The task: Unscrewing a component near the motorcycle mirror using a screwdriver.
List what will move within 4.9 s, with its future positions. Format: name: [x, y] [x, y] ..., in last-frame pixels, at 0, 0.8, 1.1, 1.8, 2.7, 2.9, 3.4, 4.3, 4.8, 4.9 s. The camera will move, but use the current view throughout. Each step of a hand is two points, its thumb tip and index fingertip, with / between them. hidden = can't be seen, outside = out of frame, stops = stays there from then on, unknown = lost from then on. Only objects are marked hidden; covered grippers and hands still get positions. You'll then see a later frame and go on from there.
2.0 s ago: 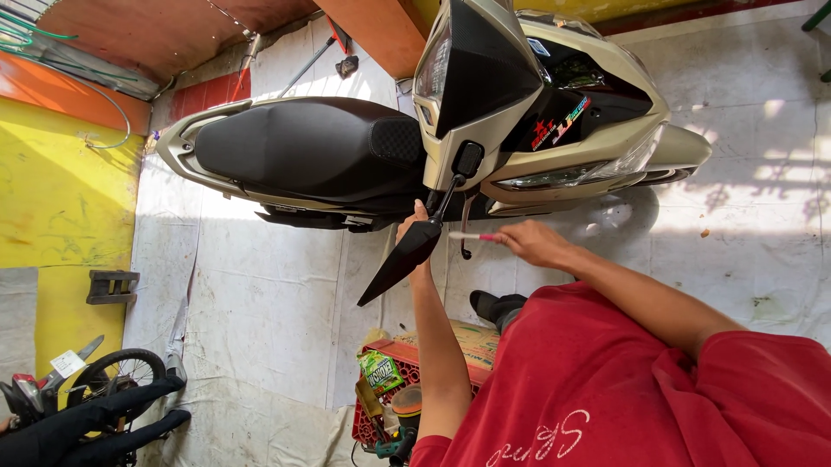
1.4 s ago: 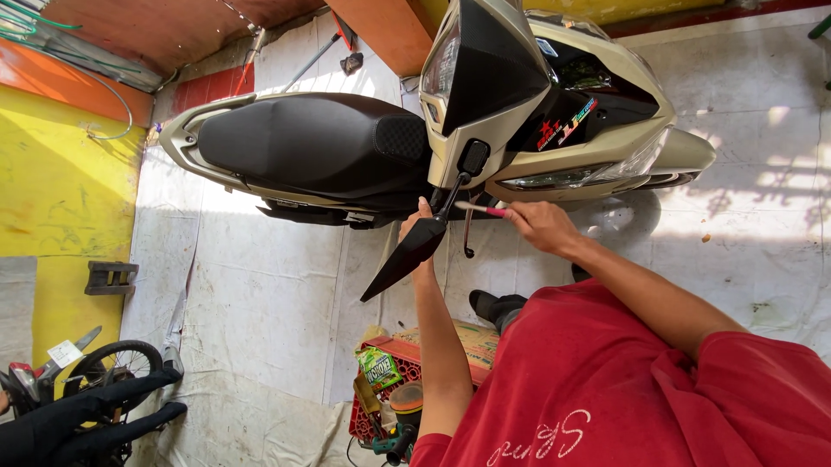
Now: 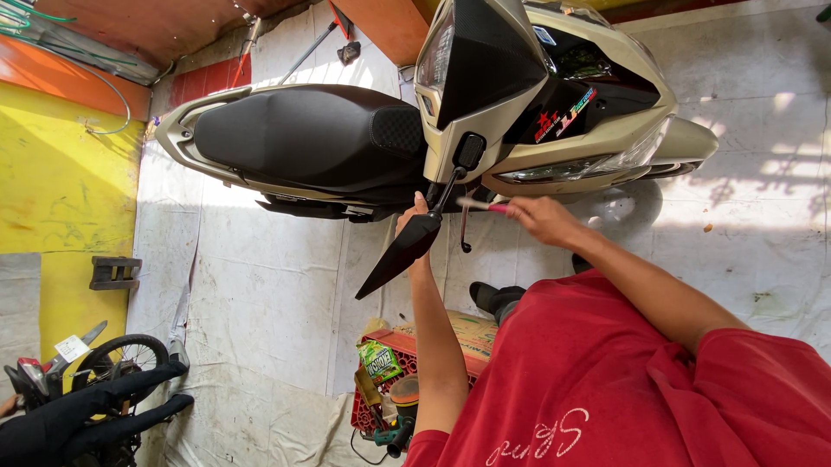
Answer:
pink and white toothbrush-like tool: [488, 206] [484, 219] [491, 195] [489, 194] [488, 200] [477, 226] [490, 202] [487, 206] [484, 210] [490, 194]
right hand: [509, 210]/[511, 220] [505, 223]/[510, 230] [509, 201]/[514, 203] [507, 198]/[507, 204] [506, 203]/[511, 205] [496, 225]/[506, 226] [509, 204]/[515, 207] [506, 208]/[512, 210] [505, 214]/[512, 220] [508, 199]/[514, 202]

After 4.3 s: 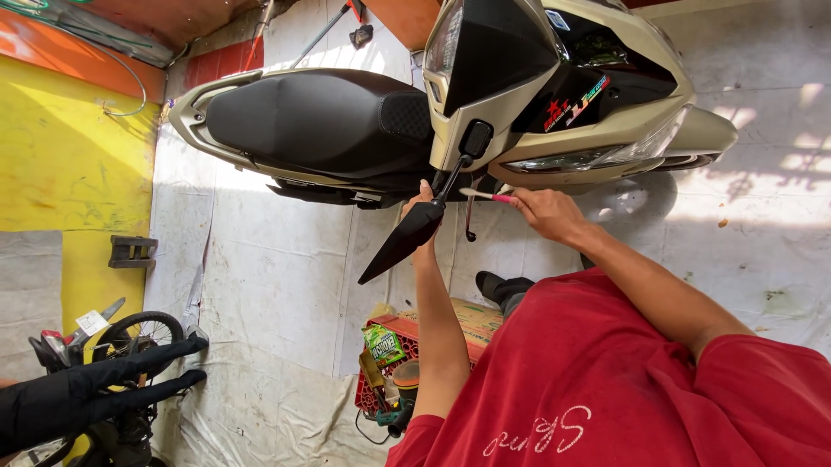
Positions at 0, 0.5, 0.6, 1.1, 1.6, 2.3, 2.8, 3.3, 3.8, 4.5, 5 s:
right hand: [511, 199]/[517, 202] [511, 206]/[518, 212] [514, 191]/[520, 194] [512, 194]/[515, 198] [505, 210]/[516, 211] [507, 207]/[518, 211] [505, 207]/[519, 210] [514, 191]/[523, 196] [511, 200]/[516, 203] [518, 193]/[524, 200] [508, 216]/[513, 220]

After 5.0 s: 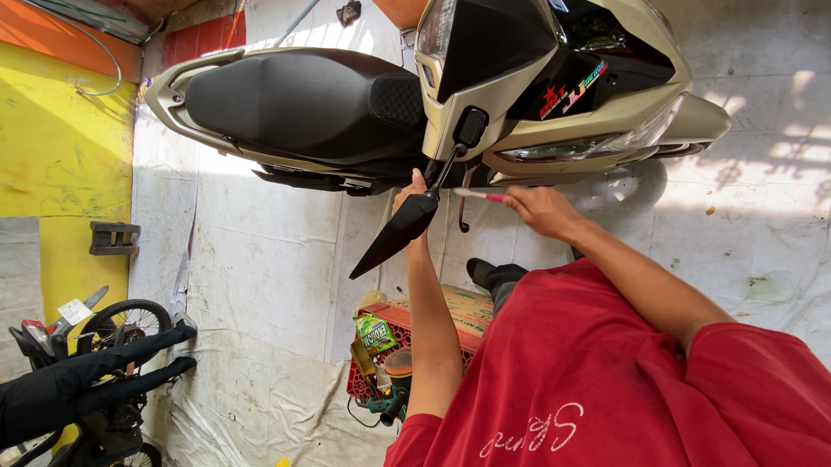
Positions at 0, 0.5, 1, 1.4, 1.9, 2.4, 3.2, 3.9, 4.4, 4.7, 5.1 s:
pink and white toothbrush-like tool: [486, 196] [487, 199] [492, 170] [488, 176] [481, 195] [483, 196] [485, 190] [478, 206] [480, 199] [483, 214] [485, 211]
right hand: [504, 201]/[509, 205] [506, 203]/[512, 206] [510, 175]/[514, 179] [507, 181]/[511, 182] [499, 199]/[504, 201] [502, 198]/[507, 200] [504, 194]/[511, 198] [496, 209]/[501, 209] [500, 202]/[508, 204] [503, 212]/[507, 211] [507, 212]/[512, 212]

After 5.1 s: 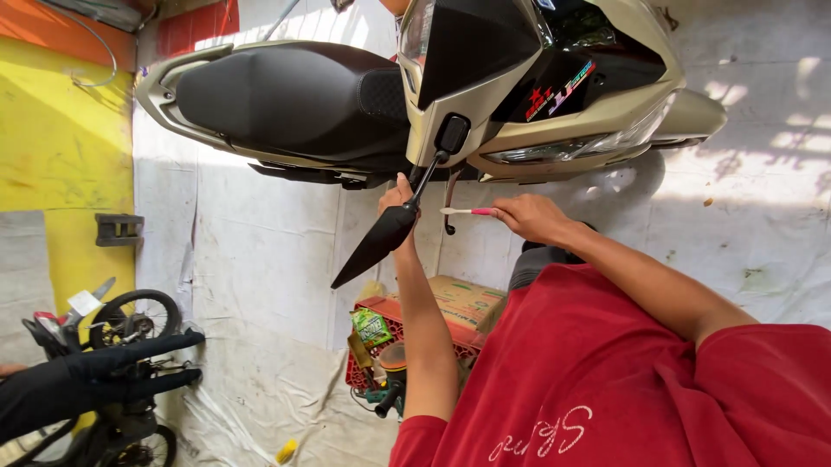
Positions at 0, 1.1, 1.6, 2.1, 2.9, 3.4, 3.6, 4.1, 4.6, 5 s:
pink and white toothbrush-like tool: [471, 211] [486, 174] [482, 179] [473, 207] [488, 202] [481, 188] [486, 185] [484, 193] stops
left hand: [402, 174]/[414, 209] [405, 167]/[418, 193] [405, 166]/[418, 193] [400, 174]/[412, 201] [403, 170]/[413, 199] [403, 168]/[415, 191] [404, 169]/[417, 195] stops
right hand: [493, 213]/[499, 212] [503, 180]/[506, 183] [499, 186]/[503, 187] [492, 207]/[500, 206] [506, 204]/[509, 202] [498, 191]/[502, 194] [505, 189]/[510, 193] [501, 197]/[503, 197] stops

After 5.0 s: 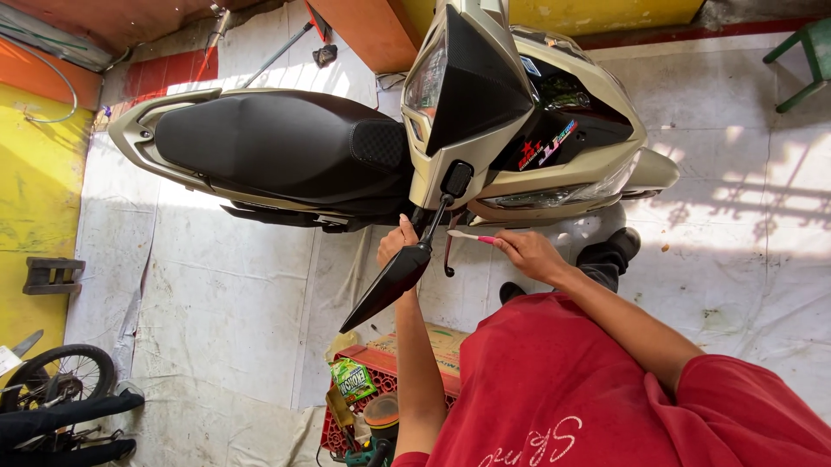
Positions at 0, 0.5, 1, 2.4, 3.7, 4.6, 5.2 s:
pink and white toothbrush-like tool: [478, 237] [480, 229] [484, 220] [474, 244] [474, 242] [476, 245] [482, 223]
right hand: [494, 241]/[495, 240] [497, 234]/[503, 238] [501, 225]/[504, 229] [490, 248]/[492, 249] [489, 246]/[494, 247] [491, 250]/[500, 254] [496, 228]/[503, 232]

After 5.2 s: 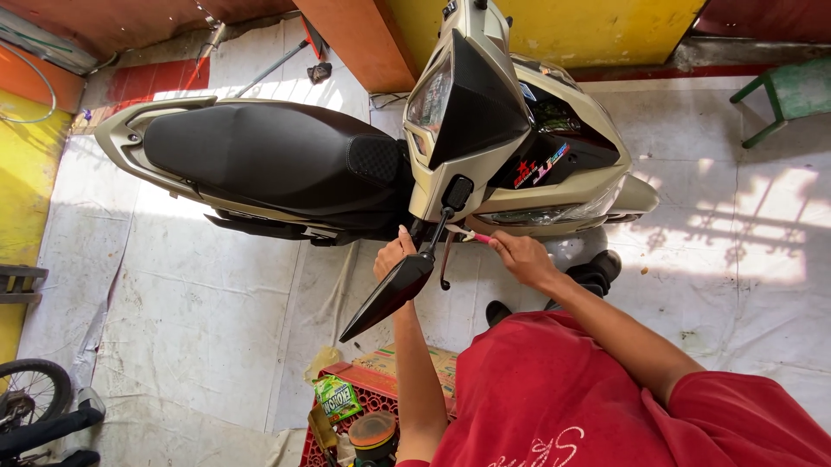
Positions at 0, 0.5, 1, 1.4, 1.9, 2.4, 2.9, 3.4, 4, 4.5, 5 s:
pink and white toothbrush-like tool: [475, 236] [469, 251] [466, 260] [466, 261] [470, 253] [472, 241] [472, 243] [469, 256] [469, 252] [474, 235] [473, 241]
right hand: [490, 241]/[496, 245] [486, 255]/[490, 256] [481, 265]/[486, 264] [482, 266]/[484, 266] [487, 256]/[492, 258] [489, 246]/[496, 249] [488, 249]/[495, 251] [485, 262]/[491, 266] [487, 257]/[493, 261] [491, 242]/[494, 246] [487, 248]/[493, 252]

